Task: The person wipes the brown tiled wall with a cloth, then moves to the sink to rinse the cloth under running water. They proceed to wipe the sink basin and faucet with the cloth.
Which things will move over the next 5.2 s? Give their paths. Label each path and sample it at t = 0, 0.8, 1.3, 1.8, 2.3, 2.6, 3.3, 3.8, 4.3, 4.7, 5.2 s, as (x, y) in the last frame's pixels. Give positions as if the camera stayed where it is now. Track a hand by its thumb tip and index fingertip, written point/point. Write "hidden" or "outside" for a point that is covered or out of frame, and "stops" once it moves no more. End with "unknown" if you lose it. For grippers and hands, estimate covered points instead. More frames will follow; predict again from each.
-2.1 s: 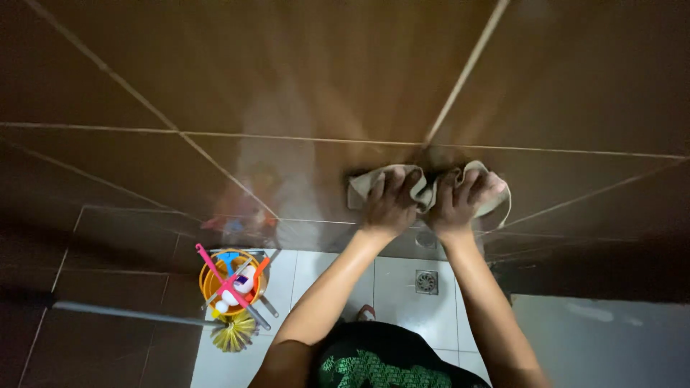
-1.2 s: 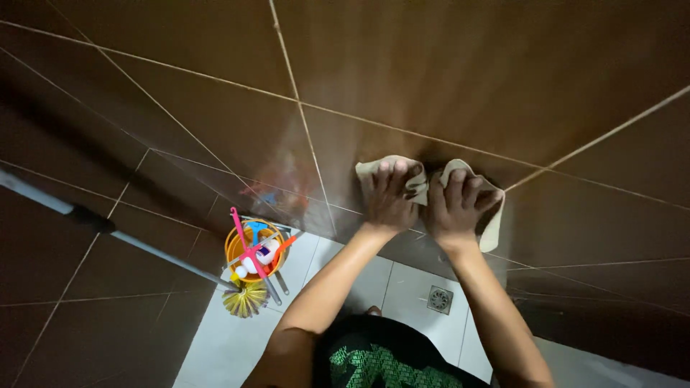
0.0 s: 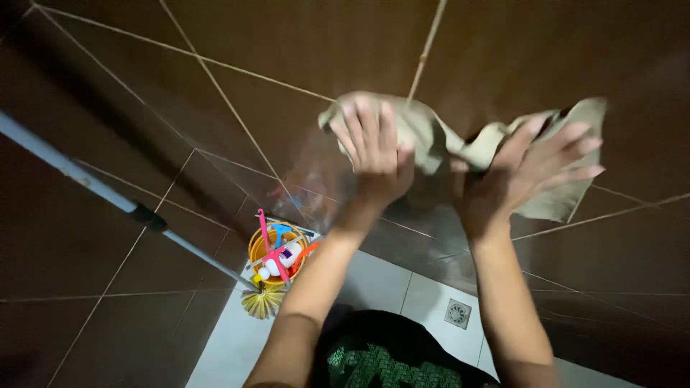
beige cleaning cloth: (461, 151) (382, 142) (297, 111) (255, 89) (194, 89) (206, 108) (303, 132) (425, 124) (384, 150) (327, 111) (314, 144)
left hand: (410, 144)/(388, 109) (358, 140)/(345, 108) (286, 112)/(277, 78) (248, 88)/(208, 49) (197, 92)/(145, 64) (218, 106)/(174, 86) (311, 133)/(281, 104) (434, 125)/(439, 97) (391, 155)/(380, 130) (346, 122)/(326, 87) (319, 144)/(292, 120)
right hand: (450, 139)/(535, 120) (405, 129)/(409, 117) (302, 123)/(294, 99) (255, 89)/(236, 55) (196, 87)/(170, 64) (209, 110)/(192, 86) (314, 137)/(306, 123) (429, 166)/(468, 136) (393, 151)/(394, 144) (332, 109)/(327, 96) (322, 141)/(311, 134)

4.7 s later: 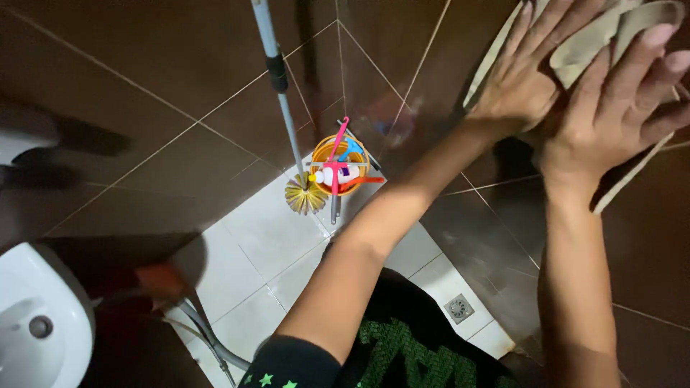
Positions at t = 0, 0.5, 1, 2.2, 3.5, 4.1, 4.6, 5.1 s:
beige cleaning cloth: (582, 54) (525, 87) (530, 58) (61, 227) outside (35, 360) (6, 359) (23, 327)
left hand: (586, 80)/(607, 20) (529, 89)/(528, 43) (527, 70)/(542, 30) (53, 238)/(6, 222) outside (2, 374)/(34, 367) outside outside/(12, 328)
right hand: (594, 55)/(613, 34) (536, 89)/(535, 73) (545, 49)/(544, 38) (71, 224)/(30, 197) outside outside outside outside

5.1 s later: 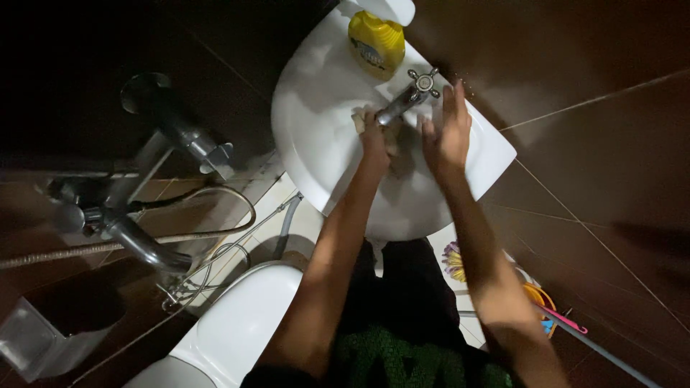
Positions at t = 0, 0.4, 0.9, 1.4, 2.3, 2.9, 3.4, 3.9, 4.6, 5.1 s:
beige cleaning cloth: (383, 135) (373, 135) (361, 148) (370, 158) (368, 149) (371, 135) (367, 160) (370, 125) (373, 156) (391, 165)
left hand: (371, 112)/(376, 118) (380, 133)/(373, 133) (343, 133)/(353, 127) (354, 133)/(364, 137) (366, 138)/(372, 143) (367, 147)/(368, 146) (355, 143)/(369, 148) (370, 139)/(367, 142) (361, 129)/(367, 134) (376, 112)/(378, 111)
right hand: (422, 121)/(446, 92) (383, 133)/(386, 123) (360, 153)/(364, 148) (377, 136)/(389, 139) (363, 145)/(370, 149) (375, 131)/(378, 125) (369, 141)/(377, 152) (380, 121)/(383, 117) (387, 149)/(390, 143) (395, 150)/(404, 154)

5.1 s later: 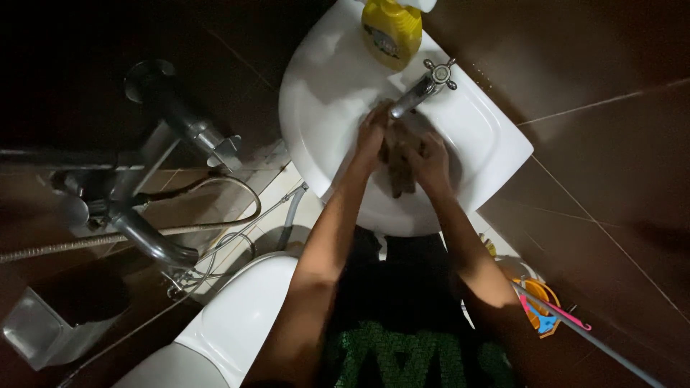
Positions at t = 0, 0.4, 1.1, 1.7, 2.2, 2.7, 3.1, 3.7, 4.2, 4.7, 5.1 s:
beige cleaning cloth: (400, 156) (388, 159) (405, 152) (382, 155) (384, 149) (392, 152) (398, 148) (416, 134) (391, 140) (377, 142) (394, 147)
left hand: (386, 101)/(387, 99) (368, 116)/(358, 109) (376, 109)/(382, 108) (366, 129)/(363, 114) (378, 123)/(370, 124) (383, 130)/(380, 135) (382, 139)/(377, 132) (406, 153)/(407, 137) (380, 133)/(383, 130) (362, 117)/(374, 126) (402, 160)/(402, 159)
right hand: (404, 141)/(414, 145) (385, 134)/(388, 131) (405, 133)/(419, 129) (371, 129)/(381, 119) (371, 176)/(383, 182) (409, 159)/(417, 138) (425, 158)/(428, 155) (439, 133)/(461, 111) (403, 148)/(412, 141) (380, 159)/(382, 152) (393, 131)/(401, 122)

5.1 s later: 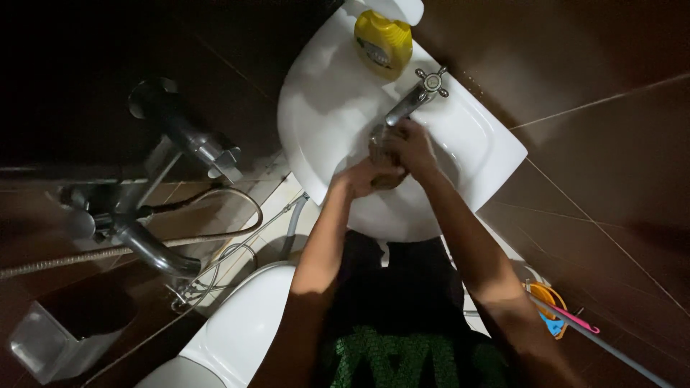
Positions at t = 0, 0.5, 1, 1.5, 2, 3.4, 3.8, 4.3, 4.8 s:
beige cleaning cloth: (386, 153) (375, 125) (373, 150) (390, 174) (390, 177) (392, 174) (394, 172) (389, 175) (380, 178)
left hand: (394, 165)/(395, 165) (379, 117)/(390, 122) (382, 153)/(387, 153) (402, 189)/(403, 187) (409, 189)/(398, 188) (391, 179)/(391, 178) (391, 179)/(390, 173) (365, 164)/(362, 158) (357, 164)/(367, 158)
right hand: (384, 137)/(391, 128) (416, 109)/(419, 83) (415, 92)/(433, 80) (380, 165)/(390, 150) (378, 159)/(393, 166) (392, 158)/(400, 164) (398, 161)/(398, 164) (406, 184)/(418, 170) (387, 207)/(403, 168)

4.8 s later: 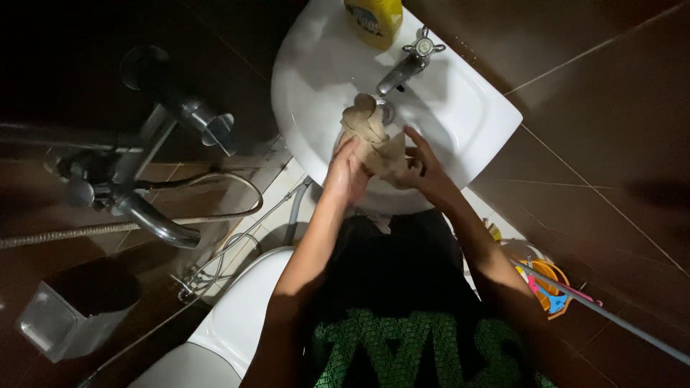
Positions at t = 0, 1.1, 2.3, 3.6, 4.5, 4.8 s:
beige cleaning cloth: (377, 145) (449, 120) (465, 146) (444, 166) (354, 189) (327, 157)
left hand: (354, 133)/(364, 128) (412, 171)/(411, 161) (432, 190)/(436, 170) (412, 189)/(404, 182) (351, 196)/(324, 173) (327, 152)/(307, 131)
right hand: (384, 172)/(399, 133) (426, 123)/(460, 88) (455, 146)/(479, 120) (437, 178)/(454, 141) (369, 201)/(366, 170) (338, 178)/(340, 150)

